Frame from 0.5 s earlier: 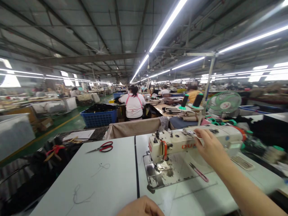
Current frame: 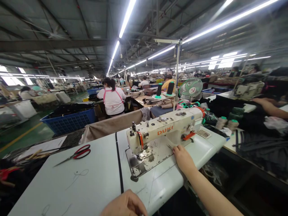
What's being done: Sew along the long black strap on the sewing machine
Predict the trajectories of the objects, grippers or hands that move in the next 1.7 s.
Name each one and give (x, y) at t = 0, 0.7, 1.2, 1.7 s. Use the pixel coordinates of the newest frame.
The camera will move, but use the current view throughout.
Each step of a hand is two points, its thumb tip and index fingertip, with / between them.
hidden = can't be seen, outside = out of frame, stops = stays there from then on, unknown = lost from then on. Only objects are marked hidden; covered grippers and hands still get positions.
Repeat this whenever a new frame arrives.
pink thread snips: (172, 148) (168, 122) (166, 121) (147, 184)
left hand: outside outside outside (122, 175)/(125, 169)
right hand: (175, 150)/(173, 152) (172, 126)/(173, 127) (169, 123)/(171, 125) (146, 183)/(152, 191)

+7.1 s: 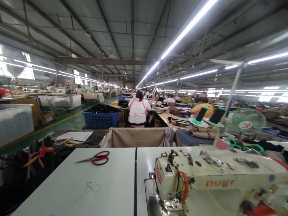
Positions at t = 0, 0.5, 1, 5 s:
long black strap: (135, 183) (135, 183) outside (159, 215)

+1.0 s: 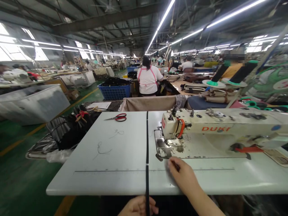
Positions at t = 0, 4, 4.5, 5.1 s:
long black strap: (147, 164) (162, 136) (151, 147) (130, 149)
left hand: outside/(155, 202) (158, 174)/(161, 179) (138, 195)/(141, 202) (117, 180)/(120, 184)

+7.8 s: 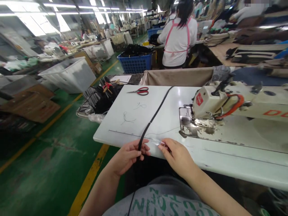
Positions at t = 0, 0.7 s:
pink thread snips: (159, 143) (153, 147)
left hand: (143, 154)/(148, 142) (153, 153)/(153, 145)
right hand: (160, 145)/(161, 147) (155, 149)/(157, 151)

